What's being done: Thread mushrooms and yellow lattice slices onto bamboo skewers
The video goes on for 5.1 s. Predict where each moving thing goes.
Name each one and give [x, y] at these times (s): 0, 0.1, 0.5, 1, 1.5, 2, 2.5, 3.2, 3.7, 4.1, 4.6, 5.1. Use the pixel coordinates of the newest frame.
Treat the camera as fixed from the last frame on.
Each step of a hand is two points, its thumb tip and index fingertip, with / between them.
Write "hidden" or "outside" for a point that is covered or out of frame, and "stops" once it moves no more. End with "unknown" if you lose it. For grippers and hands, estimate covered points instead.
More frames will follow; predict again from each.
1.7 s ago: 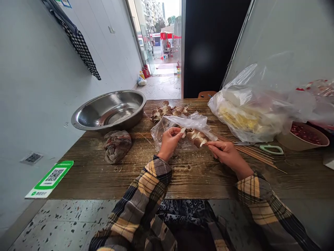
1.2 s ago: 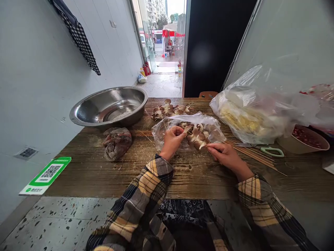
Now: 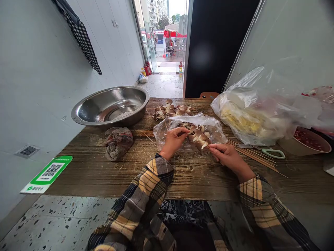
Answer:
bamboo skewer loaded with mushrooms: [199, 139] [199, 139] [198, 138] [195, 141] [196, 140] [197, 141] [201, 141] [180, 96] [175, 111] [178, 109] [180, 108] [180, 108]
left hand: [189, 134]/[190, 133] [189, 135]/[191, 134] [187, 133]/[190, 132] [192, 132]/[194, 135] [191, 131]/[195, 135] [194, 133]/[197, 137] [182, 126]/[191, 130] [191, 135]/[195, 138] [194, 138]/[194, 146] [195, 140]/[195, 144] [190, 132]/[192, 134] [188, 130]/[189, 130]
right hand: [210, 149]/[205, 149] [209, 149]/[204, 149] [208, 148]/[204, 148] [204, 149]/[201, 150] [205, 149]/[201, 148] [206, 149]/[201, 148] [211, 153]/[207, 151] [175, 99]/[179, 103] [171, 117]/[174, 123] [168, 123]/[172, 127] [203, 114]/[199, 116] [226, 143]/[222, 145]

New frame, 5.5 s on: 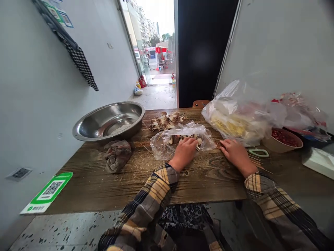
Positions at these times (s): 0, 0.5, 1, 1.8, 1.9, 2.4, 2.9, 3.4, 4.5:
thin bamboo skewer: hidden hidden hidden hidden hidden hidden [212, 121] [193, 150] [195, 149]
left hand: [195, 148]/[202, 144] [194, 148]/[193, 149] [189, 147]/[186, 146] [185, 147]/[187, 145] [185, 147]/[187, 145] [186, 145]/[187, 144] [185, 146]/[186, 144] [182, 143]/[183, 142] [183, 144]/[184, 142]
right hand: [221, 147]/[219, 143] [222, 148]/[222, 148] [220, 146]/[220, 146] [220, 145]/[220, 146] [220, 146]/[219, 146] [219, 140]/[219, 141] [214, 128]/[210, 126] [194, 150]/[191, 151] [197, 151]/[191, 150]

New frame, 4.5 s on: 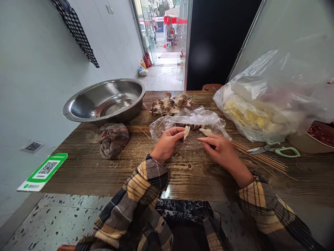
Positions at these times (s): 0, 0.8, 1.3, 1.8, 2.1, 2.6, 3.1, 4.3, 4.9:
thin bamboo skewer: [200, 140] [200, 140] [200, 141] [199, 141] [199, 142] [210, 155] [211, 169] [215, 172] [214, 172]
white-stemmed oyster mushroom piece: [186, 132] [186, 132] [187, 134] [188, 132] [188, 133] [194, 142] stops
left hand: [187, 133]/[188, 131] [186, 133]/[187, 130] [188, 134]/[189, 132] [188, 134]/[189, 133] [189, 134]/[189, 136] [194, 142]/[194, 144] [197, 141]/[193, 146] [187, 130]/[187, 132] [192, 133]/[189, 133]
right hand: [204, 143]/[196, 141] [203, 143]/[196, 141] [203, 144]/[196, 142] [202, 144]/[195, 143] [200, 144]/[195, 144] [197, 147]/[195, 147] [196, 147]/[194, 151] stops

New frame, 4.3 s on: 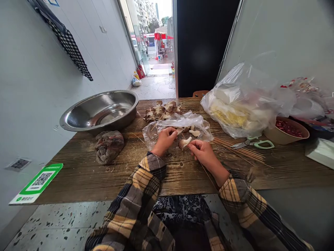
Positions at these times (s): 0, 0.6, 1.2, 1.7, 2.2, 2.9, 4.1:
oyster mushroom piece: [179, 131] [181, 132] [181, 133] [184, 135] [185, 137] [184, 138] hidden
left hand: [178, 132]/[178, 135] [181, 134]/[179, 135] [180, 135]/[178, 136] [182, 138]/[181, 139] [184, 137]/[184, 139] [184, 138]/[185, 143] [163, 126]/[163, 120]

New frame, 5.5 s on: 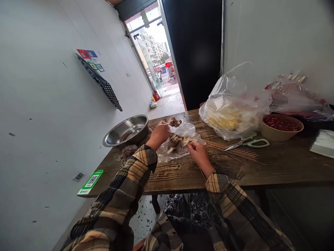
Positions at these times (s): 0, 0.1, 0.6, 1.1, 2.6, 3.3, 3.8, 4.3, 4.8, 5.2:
thin bamboo skewer: [199, 167] [199, 167] [200, 169] hidden hidden [200, 165] [193, 163] [194, 163] [195, 164] [197, 165]
white-stemmed oyster mushroom piece: [186, 142] [186, 141] [183, 143] [179, 145] [183, 155] [184, 148] [179, 150] stops
left hand: [169, 132]/[168, 133] [170, 129]/[170, 131] [179, 128]/[178, 127] [170, 129]/[167, 123] [170, 154]/[172, 156] [174, 146]/[174, 142] [169, 142]/[170, 140] [170, 144]/[171, 140] [168, 142]/[169, 140] [168, 142]/[170, 140]
right hand: [188, 145]/[186, 147] [188, 145]/[185, 147] [187, 146]/[185, 148] [183, 147]/[182, 149] [184, 156]/[186, 159] [184, 148]/[187, 152] [180, 150]/[183, 155] stops

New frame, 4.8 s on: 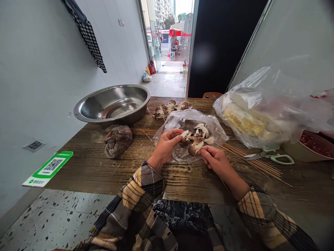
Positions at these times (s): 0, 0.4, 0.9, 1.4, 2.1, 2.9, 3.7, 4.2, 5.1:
small oyster mushroom piece: [185, 135] [186, 135] [185, 137] [188, 138] [189, 141] [189, 145] [188, 145] [191, 142] [190, 141]
left hand: [184, 136]/[183, 132] [184, 136]/[184, 133] [185, 140]/[184, 134] [189, 143]/[187, 136] [189, 143]/[189, 143] [188, 148]/[189, 149] [187, 148]/[189, 150] [192, 147]/[191, 147] [194, 145]/[191, 146]
right hand: [200, 149]/[198, 155] [199, 149]/[197, 154] [198, 152]/[196, 156] [194, 143]/[191, 141] [191, 143]/[190, 144] [190, 147]/[191, 151] [190, 148]/[191, 151] [193, 144]/[192, 147] [193, 145]/[191, 144]

